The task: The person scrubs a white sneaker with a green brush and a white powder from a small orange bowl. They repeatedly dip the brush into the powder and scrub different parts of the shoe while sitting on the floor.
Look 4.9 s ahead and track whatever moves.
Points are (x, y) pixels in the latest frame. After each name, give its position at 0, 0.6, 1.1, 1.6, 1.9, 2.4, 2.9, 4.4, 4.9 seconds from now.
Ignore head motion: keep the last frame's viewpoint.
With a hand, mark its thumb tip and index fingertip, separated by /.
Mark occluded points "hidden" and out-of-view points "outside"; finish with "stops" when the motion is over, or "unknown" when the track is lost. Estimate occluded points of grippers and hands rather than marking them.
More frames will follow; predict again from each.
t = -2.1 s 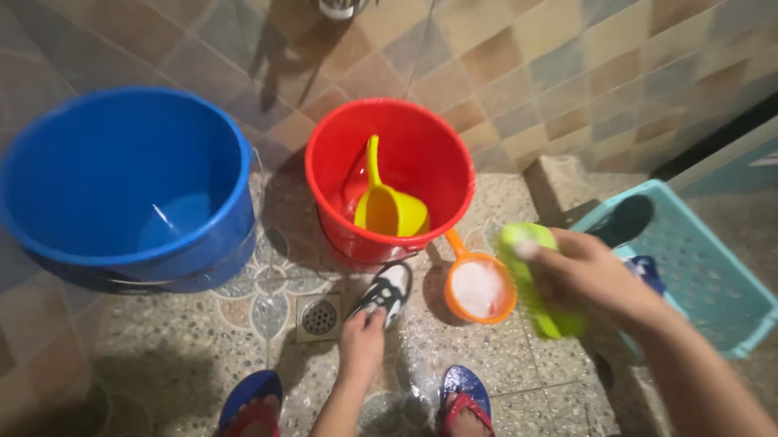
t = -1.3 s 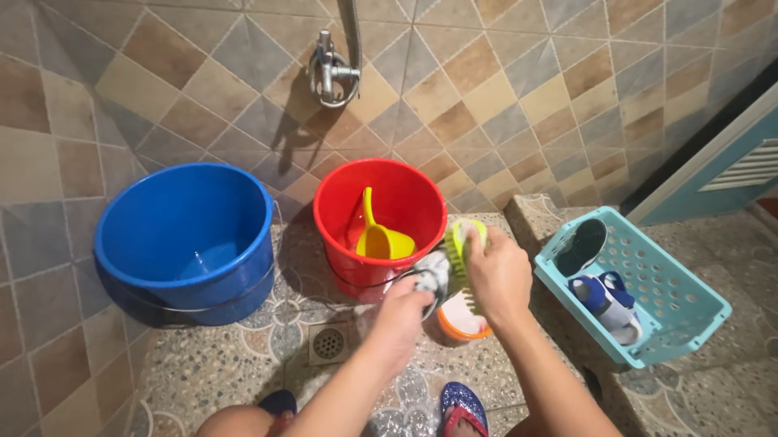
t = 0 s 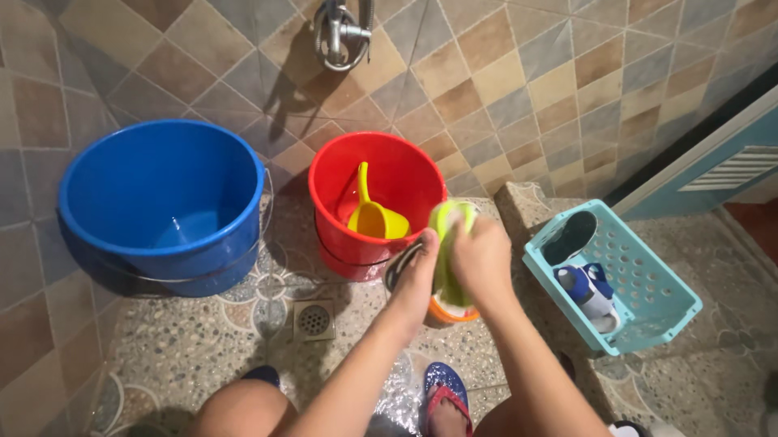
white and dark green sneaker: (410, 261) (407, 268) (433, 256) (422, 258) (426, 266) (418, 242) (407, 234) (415, 253) (401, 247)
green scrub brush: (452, 251) (457, 258) (477, 242) (462, 251) (469, 251) (450, 265) (443, 269) (481, 242) (478, 245)
left hand: (425, 232)/(452, 236) (425, 229)/(440, 240) (416, 228)/(439, 239) (408, 223)/(442, 237) (424, 231)/(439, 245) (406, 215)/(440, 246) (401, 204)/(424, 250) (418, 218)/(430, 240) (432, 228)/(434, 273)
right hand: (467, 216)/(469, 226) (474, 220)/(474, 232) (476, 207)/(484, 221) (456, 227)/(460, 233) (459, 220)/(467, 239) (447, 230)/(455, 241) (442, 233)/(447, 245) (469, 207)/(473, 223) (467, 216)/(472, 221)

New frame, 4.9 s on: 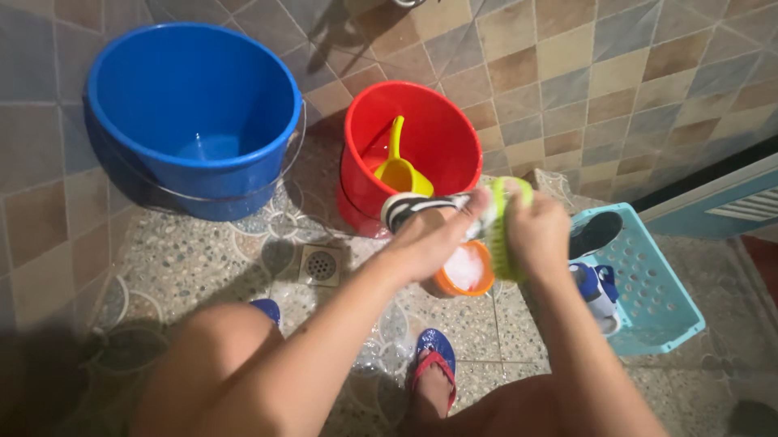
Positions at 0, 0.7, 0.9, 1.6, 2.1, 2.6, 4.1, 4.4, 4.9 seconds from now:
white and dark green sneaker: (438, 211) (432, 213) (439, 212) (441, 198) (456, 180) (467, 198) (439, 154) (448, 173) (387, 157)
green scrub brush: (507, 228) (486, 231) (496, 229) (501, 227) (525, 221) (479, 255) (451, 245) (462, 204) (467, 257)
left hand: (482, 197)/(462, 246) (465, 302)/(454, 273) (460, 294)/(458, 261) (455, 279)/(454, 249) (452, 225)/(459, 210) (437, 176)/(482, 184) (404, 153)/(444, 152) (428, 177)/(465, 177) (365, 149)/(396, 141)
right hand: (504, 196)/(505, 203) (490, 192)/(488, 205) (494, 192)/(492, 209) (504, 192)/(493, 201) (560, 192)/(538, 195) (516, 177)/(490, 207) (476, 190)/(472, 197) (477, 155)/(484, 174) (474, 220)/(466, 237)

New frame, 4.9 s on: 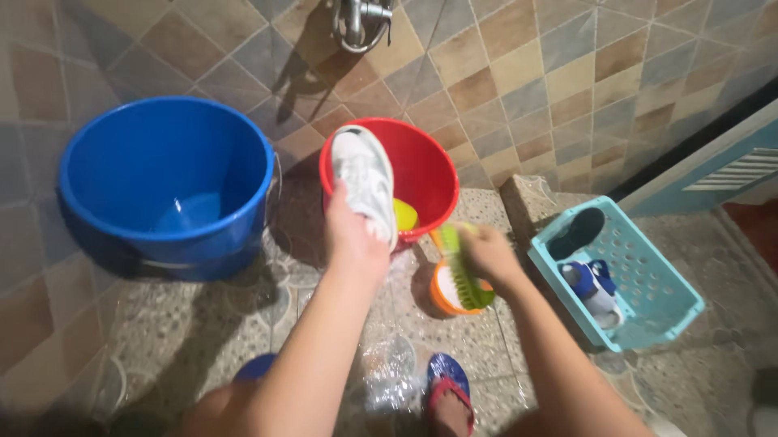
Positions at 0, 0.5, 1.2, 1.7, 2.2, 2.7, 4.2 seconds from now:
white and dark green sneaker: (362, 185) (372, 237) (380, 207) (389, 210) (421, 234) (407, 185) (421, 200)
green scrub brush: (462, 266) (469, 300) (470, 265) (426, 267) (449, 212) (430, 244) (434, 224)
left hand: (339, 181)/(369, 167) (333, 237)/(352, 244) (353, 196)/(376, 199) (382, 212)/(400, 208) (398, 212)/(428, 211) (383, 187)/(413, 184) (394, 189)/(426, 190)
right hand: (462, 228)/(457, 246) (462, 279)/(460, 289) (465, 243)/(469, 261) (430, 216)/(428, 209) (447, 174)/(449, 188) (440, 198)/(441, 203) (436, 199)/(443, 206)

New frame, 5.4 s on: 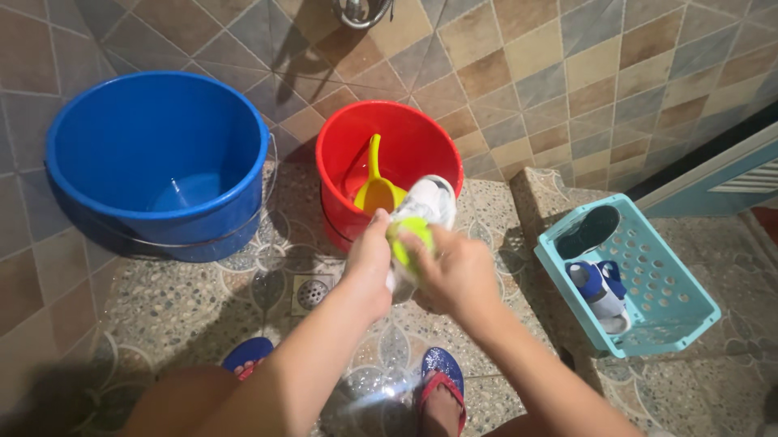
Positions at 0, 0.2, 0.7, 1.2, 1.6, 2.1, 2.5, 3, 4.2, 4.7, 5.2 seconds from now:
white and dark green sneaker: (421, 218) (410, 231) (424, 244) (419, 236) (415, 211) (392, 144) (413, 195) (419, 191) (400, 186) (371, 180) (366, 186)
green scrub brush: (412, 246) (431, 224) (468, 216) (456, 229) (450, 213) (419, 209) (458, 175) (456, 230) (432, 225) (453, 295) (459, 249)
left hand: (379, 214)/(408, 225) (381, 209)/(413, 216) (400, 221)/(426, 228) (393, 212)/(425, 217) (384, 190)/(418, 185) (348, 159)/(386, 153) (388, 171)/(419, 170) (393, 179)/(411, 176) (377, 182)/(397, 173) (322, 173)/(361, 158) (327, 174)/(364, 158)
right hand: (418, 225)/(433, 237) (433, 208)/(442, 210) (453, 186)/(459, 202) (448, 203)/(454, 215) (457, 185)/(450, 187) (433, 181)/(436, 178) (464, 143)/(472, 157) (462, 181)/(465, 190) (445, 190)/(449, 194) (426, 273)/(440, 278) (459, 210)/(453, 227)

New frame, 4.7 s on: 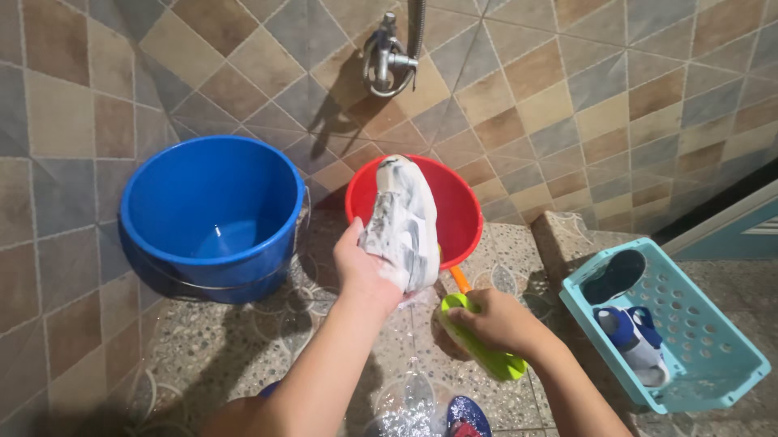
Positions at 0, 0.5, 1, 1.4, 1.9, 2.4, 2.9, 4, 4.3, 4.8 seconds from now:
white and dark green sneaker: (402, 225) (398, 229) (373, 208) (395, 208) (451, 335) (430, 299) (426, 334) (421, 317) (433, 304) (425, 301)
green scrub brush: (481, 336) (486, 291) (426, 322) (441, 269) (509, 290) (471, 311) (454, 311) (458, 299) (476, 283) (478, 274)
left hand: (359, 218)/(394, 204) (363, 219)/(397, 204) (340, 210)/(365, 187) (362, 211)/(392, 191) (453, 301)/(444, 303) (442, 285)/(427, 290) (416, 252)/(427, 281) (431, 246)/(426, 263) (429, 229)/(424, 268) (418, 230)/(415, 263)
right hand: (454, 314)/(469, 319) (486, 253)/(480, 269) (423, 290)/(426, 297) (442, 252)/(445, 263) (521, 237)/(507, 268) (466, 262)/(461, 272) (453, 275)/(457, 296) (460, 256)/(445, 272) (495, 227)/(470, 253) (492, 227)/(488, 247)

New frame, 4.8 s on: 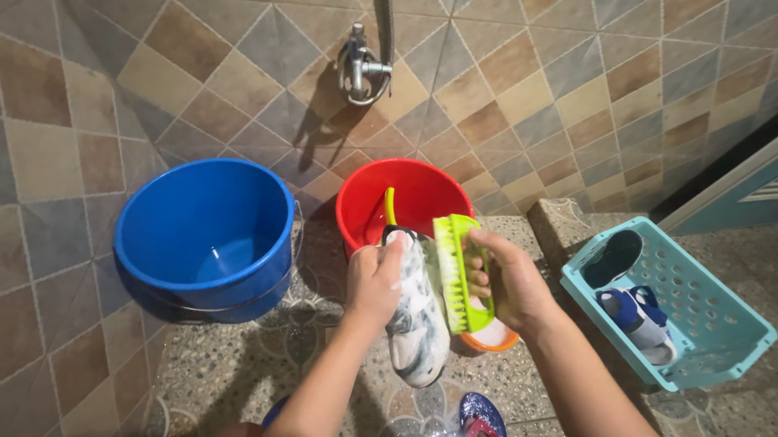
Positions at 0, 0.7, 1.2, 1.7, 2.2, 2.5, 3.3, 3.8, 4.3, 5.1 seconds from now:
white and dark green sneaker: (415, 307) (424, 275) (430, 302) (392, 260) (402, 264) (407, 263) (385, 241) (380, 247) (373, 236) (401, 257)
green scrub brush: (463, 274) (472, 263) (462, 282) (451, 300) (453, 276) (451, 272) (460, 274) (429, 262) (468, 266) (421, 262)
left hand: (400, 237)/(402, 270) (432, 273)/(422, 281) (444, 306)/(435, 302) (416, 282)/(407, 288) (427, 302)/(419, 308) (422, 306)/(419, 308) (404, 282)/(395, 288) (412, 284)/(404, 288) (375, 257)/(378, 259) (374, 245)/(416, 246)
right hand: (471, 226)/(470, 247) (491, 225)/(468, 231) (464, 229)/(462, 257) (437, 256)/(438, 275) (449, 241)/(450, 247) (456, 234)/(446, 238) (457, 231)/(459, 245) (434, 231)/(432, 234) (472, 226)/(469, 238) (416, 258)/(424, 264)

